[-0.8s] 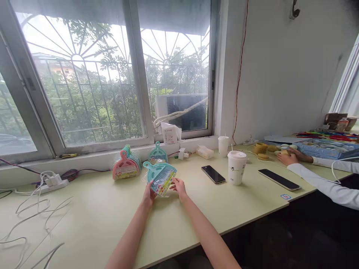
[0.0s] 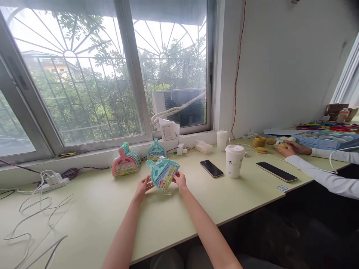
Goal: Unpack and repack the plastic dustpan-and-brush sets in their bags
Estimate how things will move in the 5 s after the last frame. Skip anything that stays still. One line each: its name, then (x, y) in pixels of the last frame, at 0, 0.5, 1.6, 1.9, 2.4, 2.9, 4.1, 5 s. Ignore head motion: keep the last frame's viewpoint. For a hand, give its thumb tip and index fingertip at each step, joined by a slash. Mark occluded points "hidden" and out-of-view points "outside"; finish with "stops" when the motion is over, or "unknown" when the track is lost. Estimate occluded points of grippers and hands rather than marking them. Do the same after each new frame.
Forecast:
teal plastic dustpan: (164, 172) (157, 180) (169, 172) (171, 169) (153, 177) (164, 183) (151, 189) (153, 190)
small teal hand brush: (163, 172) (157, 180) (169, 172) (171, 169) (153, 177) (164, 184) (181, 181) (188, 187)
colorful paper label strip: (168, 179) (165, 183) (175, 178) (176, 176) (178, 169) (187, 174) stops
clear plastic bag: (163, 175) (153, 181) (114, 177) (93, 209) stops
left hand: (151, 175)/(153, 176) (140, 177)/(142, 178) (108, 191)/(101, 193) (128, 177)/(121, 175) (145, 174)/(146, 175) (158, 177)/(161, 179) (141, 183)/(142, 185) (142, 185)/(140, 187)
right hand: (172, 174)/(173, 174) (167, 176)/(169, 176) (178, 173)/(179, 172) (178, 172)/(181, 172) (184, 168)/(178, 172) (169, 177)/(169, 179) (183, 172)/(181, 175) (181, 184)/(181, 179)

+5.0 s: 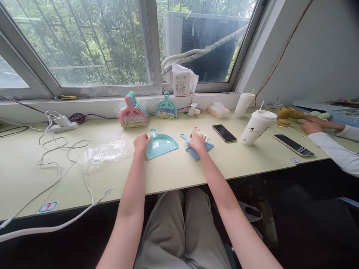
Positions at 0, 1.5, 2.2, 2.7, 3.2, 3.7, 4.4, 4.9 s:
teal plastic dustpan: (160, 144) (184, 145) (183, 143) (178, 134) (160, 131) (165, 130) (172, 131) (172, 132)
small teal hand brush: (196, 146) (186, 145) (185, 144) (179, 134) (161, 131) (165, 130) (172, 131) (172, 132)
colorful paper label strip: (203, 135) (203, 135) (203, 135) (200, 130) (185, 138) (189, 142) (181, 135) (182, 128)
left hand: (150, 138)/(149, 140) (167, 142)/(172, 142) (170, 137)/(176, 131) (174, 135)/(172, 134) (159, 131)/(156, 130) (166, 136)/(159, 130) (167, 130)/(166, 130) (170, 131)/(166, 129)
right hand: (189, 142)/(190, 138) (178, 142)/(179, 142) (178, 138)/(180, 137) (200, 130)/(200, 127) (193, 138)/(192, 133) (197, 135)/(195, 135) (188, 133)/(189, 134) (191, 128)/(194, 129)

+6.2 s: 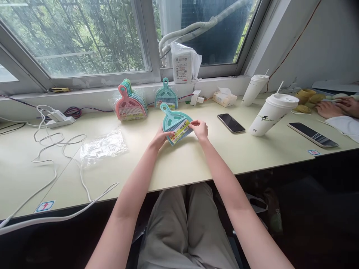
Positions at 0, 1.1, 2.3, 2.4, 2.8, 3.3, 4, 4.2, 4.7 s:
teal plastic dustpan: (176, 125) (175, 123) (171, 121) (172, 121) (173, 120) (170, 118) (173, 120) (173, 122) (179, 121)
small teal hand brush: (176, 124) (175, 122) (172, 119) (172, 119) (173, 118) (171, 117) (173, 119) (173, 121) (178, 120)
colorful paper label strip: (179, 132) (180, 131) (176, 129) (175, 129) (177, 127) (176, 126) (177, 129) (177, 129) (182, 127)
left hand: (175, 134)/(170, 120) (174, 132)/(171, 119) (169, 127)/(166, 118) (170, 127)/(167, 118) (171, 127)/(170, 119) (169, 125)/(167, 118) (171, 128)/(170, 119) (164, 120)/(165, 118) (134, 134)/(136, 131)
right hand: (190, 126)/(191, 125) (187, 121)/(190, 118) (194, 120)/(195, 121) (192, 121)/(193, 122) (186, 125)/(187, 125) (178, 123)/(176, 122) (177, 126)/(177, 125) (178, 126)/(178, 125) (183, 125)/(183, 123)

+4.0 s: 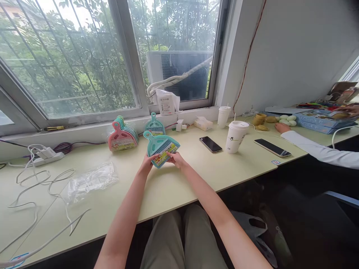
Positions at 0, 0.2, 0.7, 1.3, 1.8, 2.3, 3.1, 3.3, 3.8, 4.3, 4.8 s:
teal plastic dustpan: (161, 147) (161, 148) (167, 147) (169, 146) (166, 153) (166, 157) (162, 152) (160, 151) (163, 148) (164, 142) (169, 141)
small teal hand brush: (161, 146) (161, 148) (166, 147) (168, 145) (166, 153) (166, 157) (161, 151) (159, 150) (163, 147) (164, 142) (168, 141)
colorful paper label strip: (164, 155) (165, 155) (170, 153) (173, 150) (173, 155) (172, 161) (166, 156) (164, 156) (167, 154) (168, 149) (172, 147)
clear plastic bag: (92, 182) (92, 182) (102, 177) (142, 154) (140, 153) (140, 149) (142, 140) (144, 138) (148, 139) (148, 140) (153, 138)
left hand: (160, 154)/(158, 146) (153, 148)/(155, 146) (126, 164)/(128, 160) (155, 158)/(154, 156) (143, 158)/(146, 153) (143, 155)/(146, 149) (139, 145)/(128, 147) (145, 147)/(144, 144) (150, 148)/(153, 144) (157, 149)/(161, 146) (149, 145)/(161, 143)
right hand: (165, 152)/(165, 151) (166, 152)/(166, 151) (170, 150)/(170, 149) (173, 150)/(174, 148) (172, 154)/(171, 153) (172, 157)/(171, 155) (165, 154)/(166, 152) (164, 154)/(164, 153) (166, 151)/(168, 149) (168, 148)/(170, 146) (172, 147)/(174, 145)

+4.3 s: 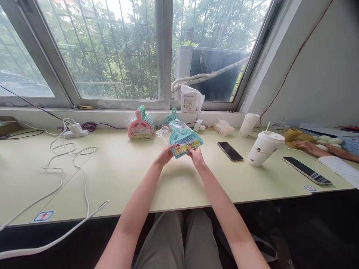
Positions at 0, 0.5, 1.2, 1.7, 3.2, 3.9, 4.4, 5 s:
teal plastic dustpan: (183, 138) (189, 138) (177, 144) (182, 140) (188, 138) stops
small teal hand brush: (183, 138) (188, 138) (176, 144) (181, 139) (188, 138) stops
clear plastic bag: (171, 132) (178, 131) (168, 136) (175, 132) (188, 138) stops
left hand: (176, 144)/(180, 142) (169, 138)/(181, 138) (161, 138)/(176, 137) (159, 139)/(172, 137) (184, 150)/(184, 144) (184, 147)/(184, 140) (184, 149)/(182, 141) (183, 150)/(180, 141)
right hand: (187, 145)/(188, 143) (191, 145)/(193, 143) (182, 149)/(183, 147) (186, 146)/(188, 144) (192, 146)/(192, 144) stops

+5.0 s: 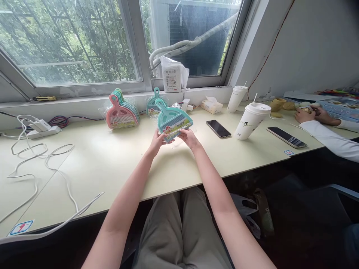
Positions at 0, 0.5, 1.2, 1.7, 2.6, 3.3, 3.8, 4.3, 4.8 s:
teal plastic dustpan: (173, 121) (158, 122) (168, 129) (174, 124) (157, 123) (117, 120) stops
small teal hand brush: (173, 120) (158, 121) (168, 128) (174, 123) (157, 123) (117, 119) (117, 116) stops
colorful paper label strip: (177, 128) (163, 128) (171, 136) (175, 132) (157, 133) (119, 127) stops
clear plastic bag: (173, 123) (159, 124) (169, 131) (174, 127) (158, 126) (118, 121) stops
bagged teal dustpan-and-brush set: (155, 103) (155, 103) (155, 103) (155, 103) (155, 103) (155, 103) (155, 103) (156, 110) (156, 118)
left hand: (168, 135)/(165, 126) (154, 134)/(151, 127) (161, 140)/(161, 136) (170, 140)/(160, 122) (145, 133)/(145, 132) (108, 132)/(100, 126) (113, 129)/(101, 123) (89, 125)/(85, 125) (131, 119)/(128, 116)
right hand: (179, 129)/(178, 126) (187, 128)/(185, 122) (182, 129)/(181, 130) (187, 131)/(188, 127) (171, 133)/(173, 129) (135, 124)/(133, 120) (158, 112)/(161, 108) (166, 118)/(167, 117) unknown

